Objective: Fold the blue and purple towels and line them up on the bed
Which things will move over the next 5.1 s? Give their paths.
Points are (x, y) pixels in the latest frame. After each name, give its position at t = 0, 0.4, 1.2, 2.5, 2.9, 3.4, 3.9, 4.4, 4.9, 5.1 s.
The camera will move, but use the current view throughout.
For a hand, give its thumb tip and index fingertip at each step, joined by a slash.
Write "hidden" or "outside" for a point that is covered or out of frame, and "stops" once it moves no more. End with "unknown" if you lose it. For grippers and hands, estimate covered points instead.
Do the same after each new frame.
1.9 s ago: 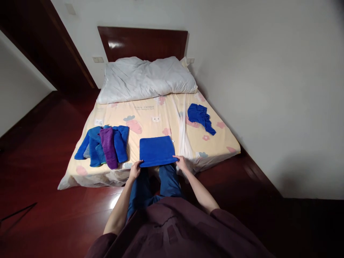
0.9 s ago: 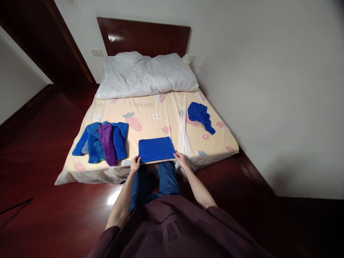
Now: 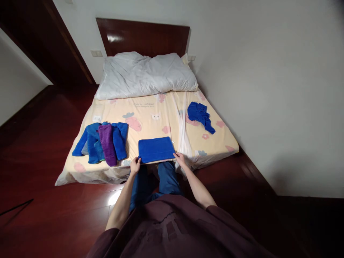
left hand: (141, 158)/(140, 159) (140, 158)/(138, 155) (142, 161)/(146, 154) (140, 157)/(139, 157) (140, 158)/(139, 157) (140, 158)/(138, 156) (140, 159)/(138, 157) (141, 160)/(141, 156) (143, 162)/(144, 156) (142, 165)/(144, 155)
right hand: (173, 153)/(174, 156) (174, 153)/(175, 150) (171, 157)/(167, 151) unknown

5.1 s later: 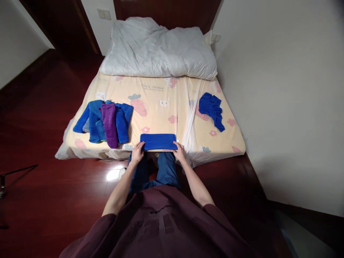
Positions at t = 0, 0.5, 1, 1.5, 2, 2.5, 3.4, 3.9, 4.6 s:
blue towel: (159, 142) (158, 141) (158, 144) (157, 145) (158, 145) (158, 144) (157, 145) (156, 141) (136, 119)
left hand: (142, 152)/(145, 142) (140, 146)/(142, 143) (139, 143)/(140, 143) (140, 142)/(140, 142) (140, 143)/(139, 140) (142, 150)/(147, 139) (145, 144)/(145, 148) (144, 135)/(141, 138) (130, 113)/(128, 110)

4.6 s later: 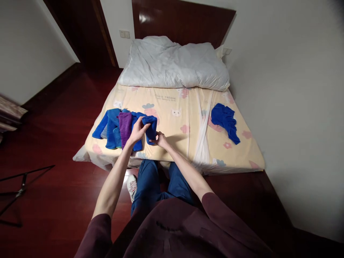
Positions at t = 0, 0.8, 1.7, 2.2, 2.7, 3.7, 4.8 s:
blue towel: (225, 120) (225, 120) (225, 120) (225, 120) (225, 120) (219, 122) (197, 152)
left hand: (150, 123)/(148, 120) (145, 129)/(144, 126) (143, 129)/(132, 120) (156, 142)/(160, 139) (157, 143)/(158, 139) (172, 143)/(172, 142) (179, 177)/(182, 175)
right hand: (150, 141)/(153, 136) (147, 142)/(148, 140) (150, 144)/(156, 131) (163, 151)/(166, 140) (218, 145)/(220, 141) (214, 139)/(211, 136) (184, 175)/(184, 164)

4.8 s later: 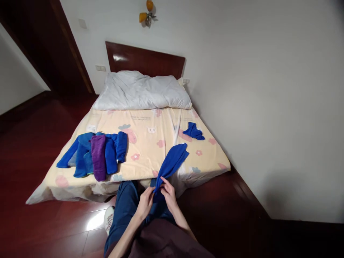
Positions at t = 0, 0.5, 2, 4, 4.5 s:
blue towel: (171, 163) (157, 184) (137, 204) (175, 132) (169, 153)
left hand: (155, 192)/(158, 190) (121, 197)/(126, 192) (65, 220)/(70, 218) (129, 126)/(129, 125) (132, 167)/(134, 167)
right hand: (160, 189)/(159, 177) (180, 179)/(178, 176) (195, 184)/(194, 185) (227, 136)/(225, 133) (208, 164)/(207, 164)

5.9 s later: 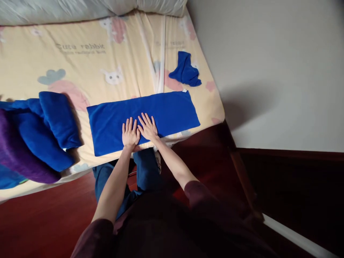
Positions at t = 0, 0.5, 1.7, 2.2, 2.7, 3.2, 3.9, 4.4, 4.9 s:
left hand: (139, 130)/(137, 119) (114, 139)/(105, 129) (104, 142)/(92, 133) (141, 120)/(139, 110) (133, 110)/(127, 100) (101, 112)/(87, 104) (98, 114)/(84, 106) (98, 114)/(84, 106) (108, 166)/(99, 155)
right hand: (139, 126)/(138, 116) (162, 120)/(164, 111) (187, 115)/(193, 109) (144, 113)/(141, 106) (146, 106)/(145, 98) (178, 96)/(180, 89) (180, 99)/(185, 91) (193, 114)/(196, 107) (169, 141)/(173, 133)

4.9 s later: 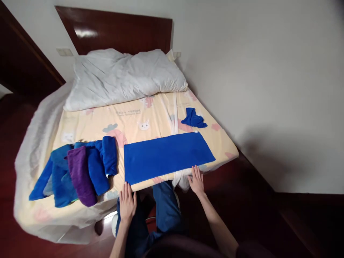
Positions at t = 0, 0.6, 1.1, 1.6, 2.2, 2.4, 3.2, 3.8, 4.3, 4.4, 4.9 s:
blue towel: (167, 156) (167, 156) (167, 156) (167, 156) (167, 156) (166, 155) (168, 157) (172, 155) (172, 157) (174, 155) (158, 153)
left hand: (135, 193)/(130, 182) (133, 211)/(128, 202) (133, 211)/(128, 202) (137, 203)/(137, 199) (164, 140)/(165, 137) (166, 139)/(166, 136) (164, 135)/(165, 134) (164, 130)/(165, 130) (157, 122)/(156, 122) (154, 122)/(151, 120) (104, 134)/(105, 122)
right hand: (188, 174)/(191, 166) (169, 201)/(167, 192) (175, 174)/(172, 176) (172, 167)/(173, 172) (171, 167)/(172, 173) (172, 169)/(172, 174) (175, 171)/(172, 178) (182, 172)/(180, 174) unknown

